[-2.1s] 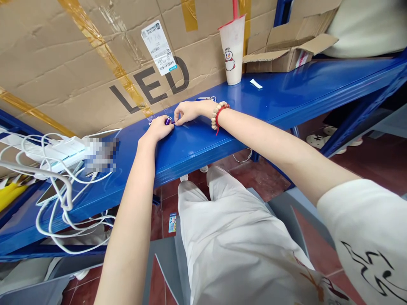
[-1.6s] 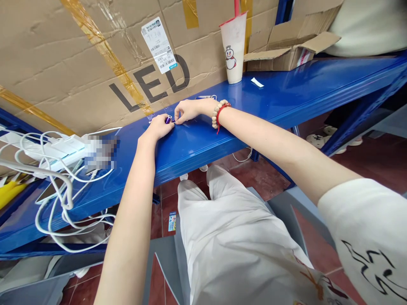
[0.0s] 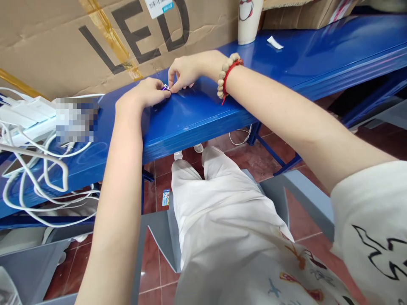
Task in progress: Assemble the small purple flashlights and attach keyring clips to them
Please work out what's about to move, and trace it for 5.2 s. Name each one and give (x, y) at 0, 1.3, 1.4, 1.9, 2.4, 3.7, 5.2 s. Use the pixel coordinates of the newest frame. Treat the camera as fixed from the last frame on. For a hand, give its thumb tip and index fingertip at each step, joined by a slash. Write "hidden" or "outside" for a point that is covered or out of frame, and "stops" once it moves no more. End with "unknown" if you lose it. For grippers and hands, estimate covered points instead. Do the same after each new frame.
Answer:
left hand: (168, 94)/(164, 96) (165, 74)/(166, 87) (166, 75)/(165, 88) (167, 79)/(167, 89) (168, 81)/(166, 91) stops

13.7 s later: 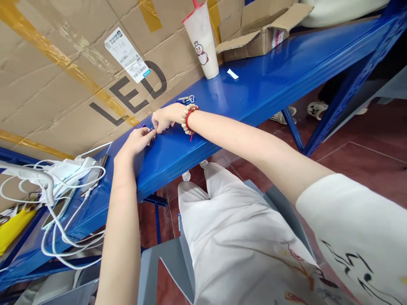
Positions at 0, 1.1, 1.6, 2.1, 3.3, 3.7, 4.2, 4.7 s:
left hand: (156, 131)/(153, 139) (156, 131)/(153, 139) (157, 130)/(153, 138) (157, 130)/(154, 138) (149, 127)/(153, 131) (152, 128)/(156, 135) stops

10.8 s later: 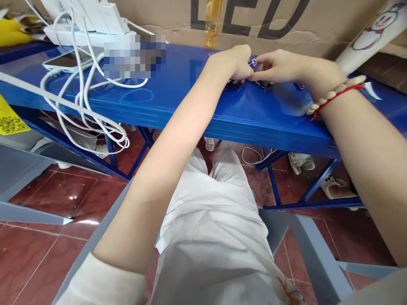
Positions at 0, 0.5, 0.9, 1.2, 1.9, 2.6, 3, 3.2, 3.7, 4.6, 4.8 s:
small purple flashlight: (252, 64) (251, 65) (249, 65) (251, 64) (250, 59) (243, 61) (243, 62) (243, 61) (240, 63) (235, 61) (216, 41)
right hand: (245, 79)/(247, 77) (247, 80)/(247, 76) (246, 80)/(245, 78) (247, 80)/(246, 77) (244, 78)/(247, 75) (245, 81)/(247, 75) (248, 85)/(241, 76) (250, 88)/(243, 76) (244, 80)/(249, 81) (262, 58)/(262, 70) (294, 39)/(288, 34)

